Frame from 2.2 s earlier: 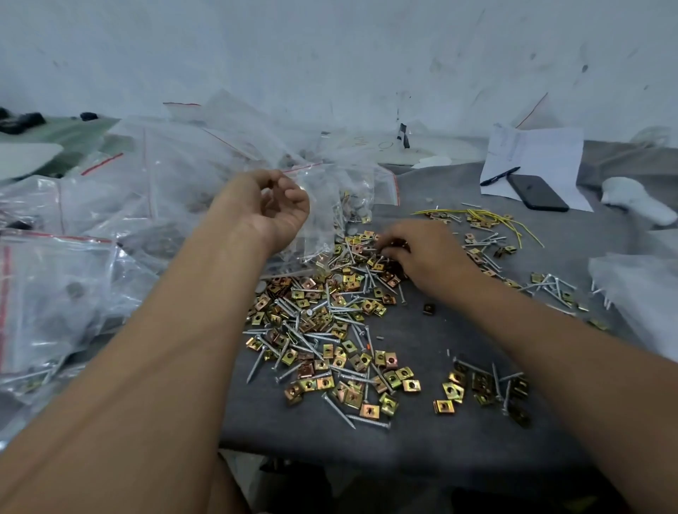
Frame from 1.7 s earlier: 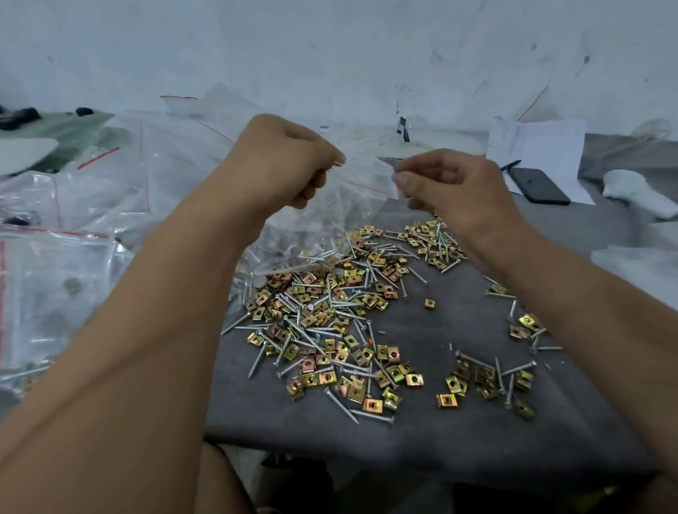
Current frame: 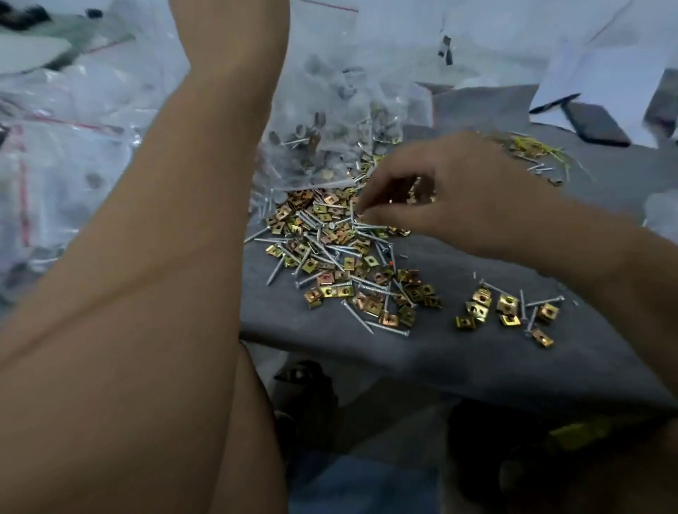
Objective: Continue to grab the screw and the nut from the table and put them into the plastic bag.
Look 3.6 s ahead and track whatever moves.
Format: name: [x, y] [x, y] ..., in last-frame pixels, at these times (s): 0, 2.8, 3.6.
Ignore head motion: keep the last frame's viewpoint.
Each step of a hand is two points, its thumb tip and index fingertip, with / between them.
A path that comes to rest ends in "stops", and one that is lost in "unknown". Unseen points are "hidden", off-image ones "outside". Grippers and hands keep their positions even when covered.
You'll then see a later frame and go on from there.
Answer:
clear supply bag of grey caps: [312, 157] [299, 122] [309, 119]

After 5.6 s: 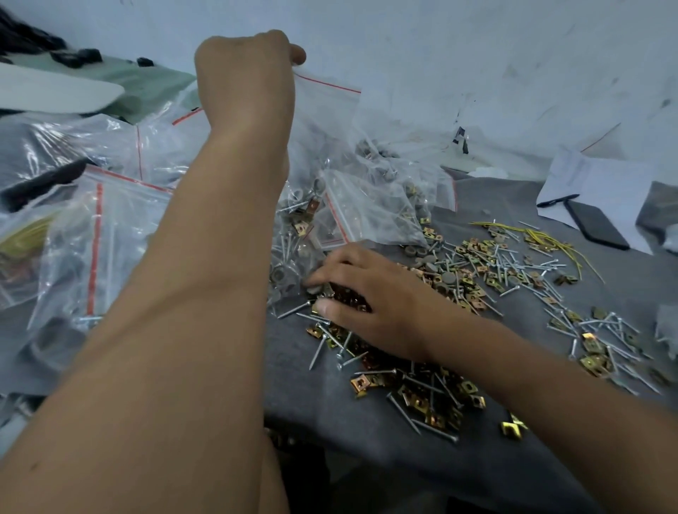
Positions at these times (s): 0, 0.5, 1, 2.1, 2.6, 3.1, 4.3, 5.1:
clear zip bag with red strip: [316, 140] hidden hidden hidden hidden hidden [421, 201] [475, 244]

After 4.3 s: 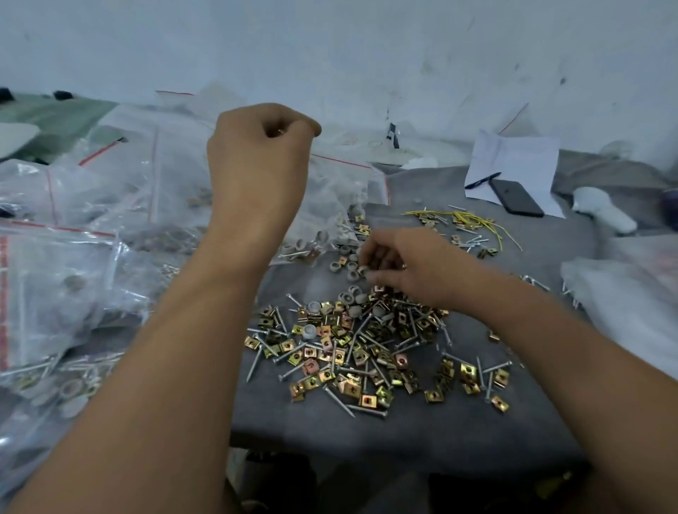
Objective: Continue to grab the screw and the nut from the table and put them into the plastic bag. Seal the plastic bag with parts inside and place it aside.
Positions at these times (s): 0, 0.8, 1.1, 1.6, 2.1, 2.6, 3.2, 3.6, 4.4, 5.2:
clear zip bag with red strip: [326, 207] [382, 237] [387, 240] [380, 223] [429, 207] [434, 204] [408, 217] [417, 224] [411, 228] [426, 223]
left hand: [294, 133]/[324, 127] [375, 188]/[398, 190] [387, 194]/[398, 191] [383, 169]/[389, 177] [403, 172]/[397, 161] [412, 151]/[402, 151] [420, 154]/[421, 157] [434, 175]/[433, 172] [447, 170]/[441, 178] [426, 159]/[423, 163]
right hand: [366, 281]/[362, 266] [397, 215]/[402, 201] [402, 208]/[408, 204] [407, 186]/[405, 203] [472, 162]/[492, 138] [498, 154]/[512, 134] [450, 182]/[462, 156] [450, 182]/[470, 149] [446, 191]/[463, 154] [476, 169]/[489, 154]

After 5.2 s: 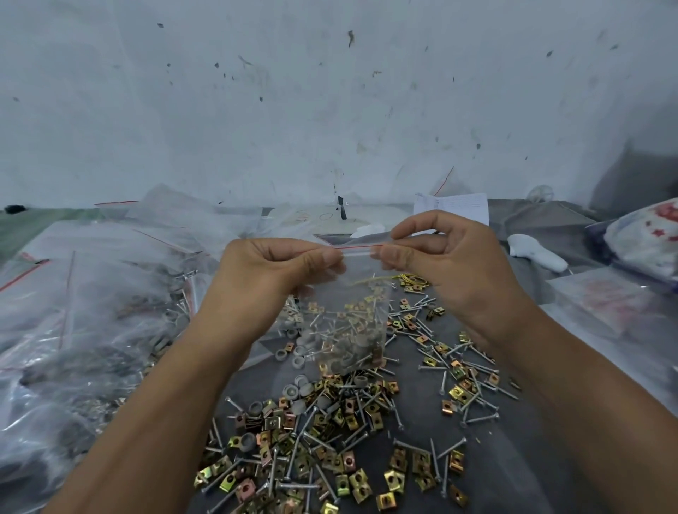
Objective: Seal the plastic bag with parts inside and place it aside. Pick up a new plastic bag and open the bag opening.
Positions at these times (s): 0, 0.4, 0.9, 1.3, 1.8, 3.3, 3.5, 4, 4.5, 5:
clear zip bag with red strip: [345, 309] [354, 311] [364, 288] [396, 277] hidden hidden hidden hidden hidden hidden
clear zip bag with red strip: hidden hidden hidden hidden hidden [368, 281] [356, 288] [338, 294] [343, 297] [311, 279]
left hand: [332, 252]/[335, 253] [355, 263]/[353, 261] [327, 246]/[329, 250] [403, 304]/[418, 300] [327, 271]/[353, 287] [364, 293]/[365, 297] [351, 286]/[347, 294] [348, 285]/[337, 291] [332, 280]/[320, 248] [271, 272]/[278, 280]
right hand: [380, 255]/[393, 237] [375, 256]/[386, 235] [402, 237]/[410, 221] [440, 226]/[444, 218] [565, 321]/[567, 321] [373, 282]/[386, 277] [371, 274]/[364, 272] [352, 296]/[346, 287] [368, 289]/[363, 280] [350, 292]/[358, 290]

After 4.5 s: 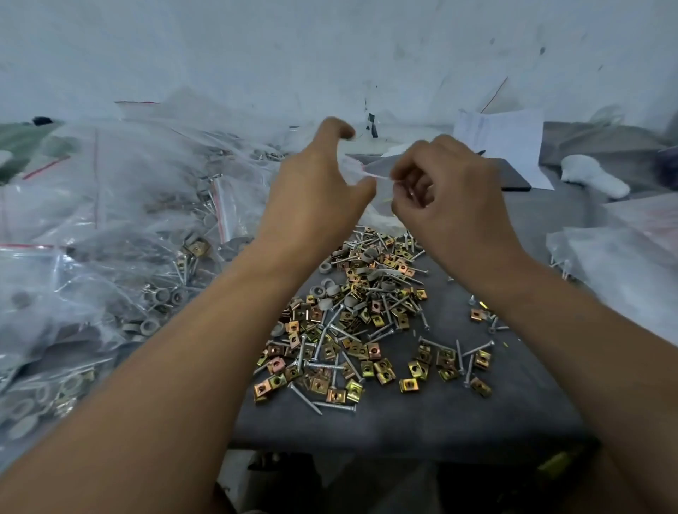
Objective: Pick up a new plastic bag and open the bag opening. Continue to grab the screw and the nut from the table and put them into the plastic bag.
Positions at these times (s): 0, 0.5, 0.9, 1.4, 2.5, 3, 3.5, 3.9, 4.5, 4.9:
clear zip bag with red strip: [376, 196] [341, 177] [319, 174] [324, 177] [326, 181] [329, 181] [325, 180] [326, 181] [334, 184] [352, 196]
bunch of grey plastic caps: hidden hidden hidden hidden hidden hidden [320, 284] [329, 282] [367, 185] [385, 183]
left hand: [365, 176]/[353, 142] [299, 165]/[307, 177] [280, 166]/[287, 177] [283, 169]/[293, 179] [283, 164]/[296, 174] [286, 171]/[295, 180] [286, 168]/[296, 177] [291, 161]/[297, 171] [303, 165]/[314, 176] [339, 163]/[356, 171]
right hand: [404, 187]/[400, 177] [385, 189]/[393, 186] [328, 291]/[319, 281] [327, 271]/[324, 257] [333, 266]/[324, 251] [314, 280]/[307, 276] [327, 284]/[309, 292] [328, 285]/[318, 287] [354, 201]/[356, 182] [373, 190]/[364, 176]

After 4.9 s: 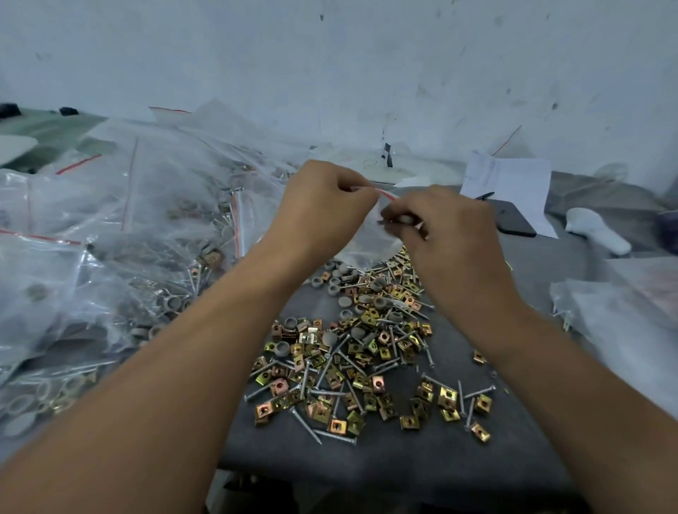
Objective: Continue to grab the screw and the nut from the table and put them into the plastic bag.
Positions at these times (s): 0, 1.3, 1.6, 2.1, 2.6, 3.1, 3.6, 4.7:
clear zip bag with red strip: [371, 228] [328, 201] [335, 200] [344, 207] [353, 215] [362, 214] hidden hidden
small grey plastic cap: hidden hidden hidden [341, 284] [373, 187] hidden hidden hidden
left hand: [363, 195]/[377, 204] [296, 165]/[300, 177] [302, 166]/[308, 176] [317, 174]/[329, 182] [345, 178]/[351, 193] [346, 181]/[359, 193] unknown
right hand: [393, 224]/[385, 210] [341, 290]/[345, 296] [330, 291]/[326, 290] [343, 290]/[340, 280] [381, 194]/[383, 178] [388, 191]/[398, 187] unknown

